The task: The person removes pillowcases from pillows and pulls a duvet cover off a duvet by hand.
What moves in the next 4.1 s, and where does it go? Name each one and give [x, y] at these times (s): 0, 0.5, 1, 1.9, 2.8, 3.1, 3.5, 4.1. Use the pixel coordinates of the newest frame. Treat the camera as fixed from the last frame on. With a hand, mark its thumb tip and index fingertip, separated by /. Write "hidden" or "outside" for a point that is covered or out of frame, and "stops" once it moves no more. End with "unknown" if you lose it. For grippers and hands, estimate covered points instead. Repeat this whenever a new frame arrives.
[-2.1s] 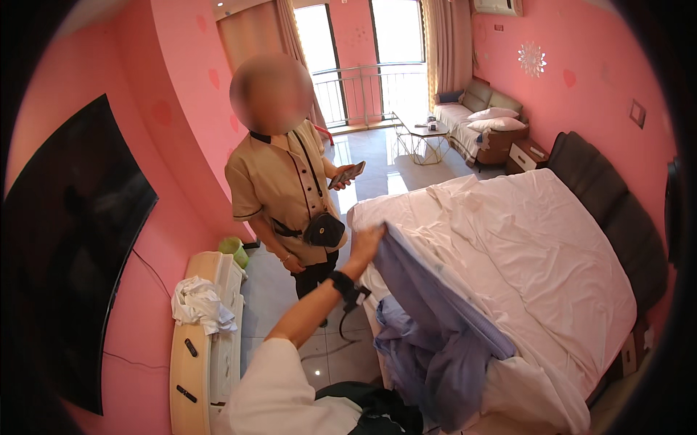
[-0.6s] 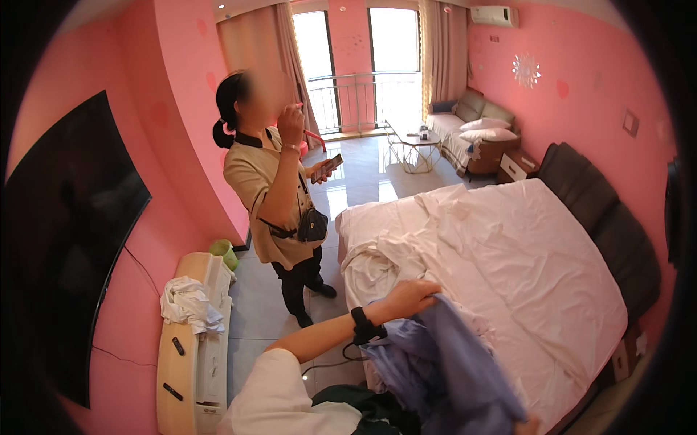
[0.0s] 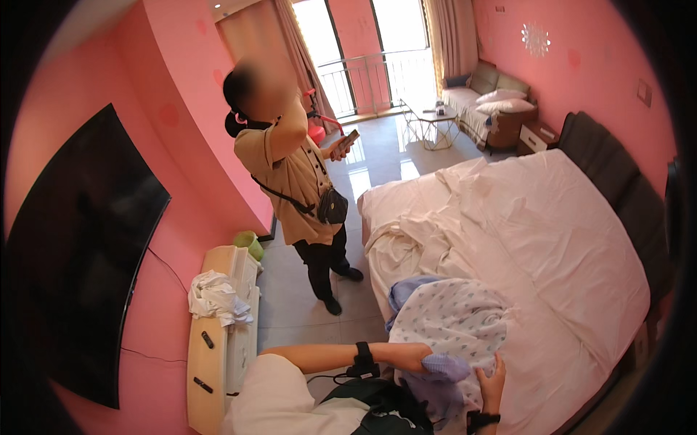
heart-patterned duvet with lavender back: [449, 332] [442, 329] [474, 337] [464, 333] [438, 325] [424, 325] [456, 323] [448, 317]
white duvet cover: [419, 259] [516, 368] [523, 384] [500, 374] [517, 380] [506, 376] [514, 365] [512, 360]
left hand: [426, 376]/[430, 371] [350, 298]/[350, 294] [470, 323]/[482, 290] [432, 370]/[437, 367] [361, 257]/[368, 254] [340, 267]/[345, 269] [399, 313]/[405, 302] [402, 315]/[405, 320]
right hand: [480, 369]/[494, 357] [556, 375]/[551, 376] [546, 397]/[542, 400] [494, 366]/[490, 372] [600, 371]/[597, 381] [585, 384]/[583, 394] [499, 321]/[504, 319] [499, 312]/[498, 320]

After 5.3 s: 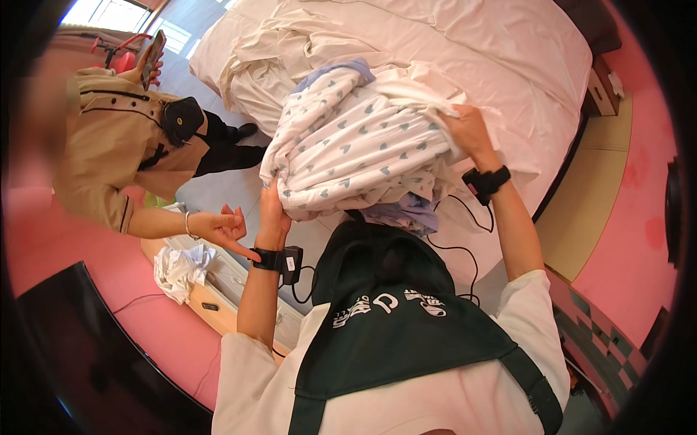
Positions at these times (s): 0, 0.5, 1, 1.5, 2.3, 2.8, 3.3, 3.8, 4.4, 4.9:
heart-patterned duvet with lavender back: [354, 147] [349, 153] [307, 203] [265, 314] [251, 354] [246, 344] [257, 362] [297, 405] [275, 345] [261, 348]
white duvet cover: [419, 98] [478, 114] [416, 103] [271, 123] stops
left hand: [282, 172]/[289, 163] [232, 210]/[235, 195] [181, 284]/[182, 267] outside [223, 413]/[218, 405] [256, 373]/[254, 367] [276, 390]/[273, 386] [311, 401]/[310, 396] [286, 358]/[288, 353] [279, 344]/[282, 340]
right hand: [435, 112]/[437, 115] [565, 96]/[550, 91] [537, 99]/[543, 94] [325, 201]/[309, 158] [295, 330]/[293, 319] [216, 333]/[216, 328] [236, 418]/[240, 415] outside [263, 374]/[262, 368] [250, 367]/[249, 365]

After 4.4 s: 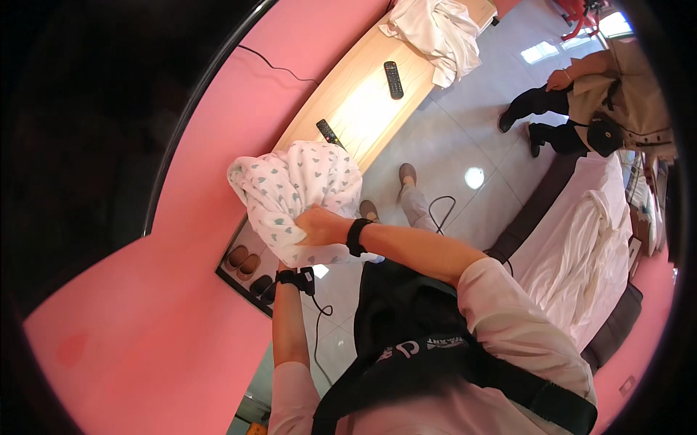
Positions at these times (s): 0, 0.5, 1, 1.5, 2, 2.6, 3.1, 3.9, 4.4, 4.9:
heart-patterned duvet with lavender back: [300, 196] [305, 187] [309, 175] [325, 205] [321, 173] [469, 325] [469, 325] hidden hidden hidden
white duvet cover: [583, 261] [583, 261] [583, 261] [583, 261] [583, 261] [583, 261] [583, 261] [547, 284] [536, 300] [540, 282]
slim black remote control: [330, 135] [319, 130] [363, 83] stops
left hand: [294, 228]/[297, 223] [302, 201]/[305, 199] [286, 202]/[289, 194] [310, 223]/[305, 200] [343, 170]/[337, 158] unknown
right hand: [300, 242]/[306, 230] [323, 225]/[322, 218] [310, 232]/[311, 220] [327, 197]/[317, 180] [521, 324]/[519, 316] [508, 379]/[509, 373] [525, 358]/[525, 353] [535, 325]/[534, 321] [516, 342]/[514, 335] [541, 313]/[542, 304]

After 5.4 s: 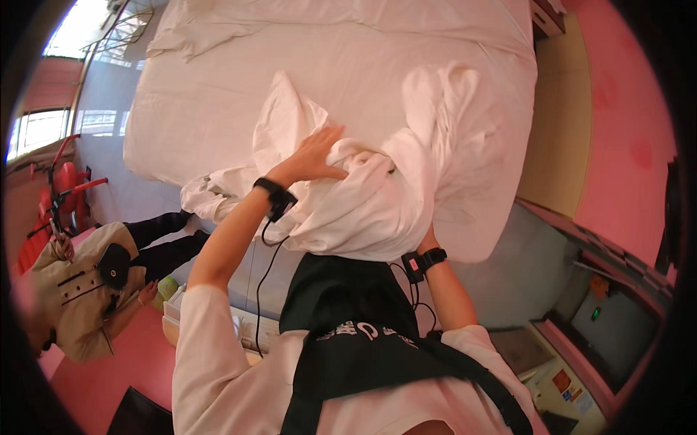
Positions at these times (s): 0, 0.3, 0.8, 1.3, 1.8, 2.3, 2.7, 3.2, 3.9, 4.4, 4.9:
white duvet cover: [365, 185] [374, 196] [381, 198] [458, 67] [378, 147] [356, 156] [373, 145] [411, 157] [391, 149] [346, 149] [354, 134]
left hand: [344, 161]/[341, 135] [364, 226]/[358, 214] [354, 223]/[349, 213] unknown
right hand: [421, 198]/[406, 187] [451, 202]/[452, 197] [441, 140]/[442, 141] [629, 104]/[622, 74] [484, 198]/[475, 195] [412, 127]/[410, 111] [457, 139]/[433, 141] [515, 145]/[516, 140] [504, 73]/[493, 77] [391, 131]/[403, 126] [502, 154]/[484, 145]

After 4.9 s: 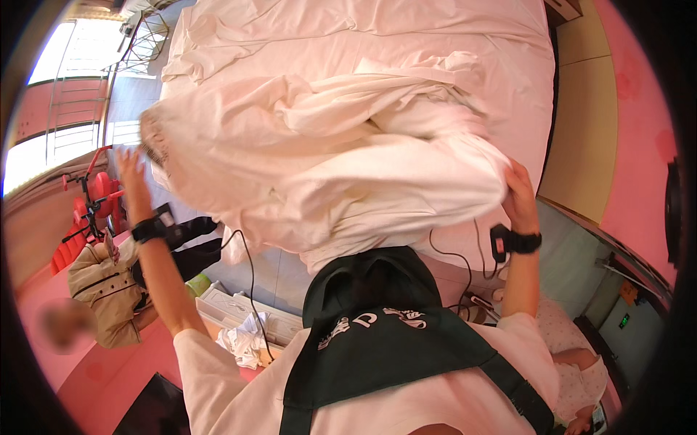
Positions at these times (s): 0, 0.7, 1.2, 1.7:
white duvet cover: [338, 158] [347, 177] [375, 162] [380, 167]
left hand: [139, 155]/[135, 142] [363, 263]/[357, 260] [342, 220]/[326, 189] [301, 179]/[303, 164]
right hand: [500, 167]/[483, 157] [420, 170]/[421, 161] [530, 130]/[526, 111] [597, 162]/[586, 159]

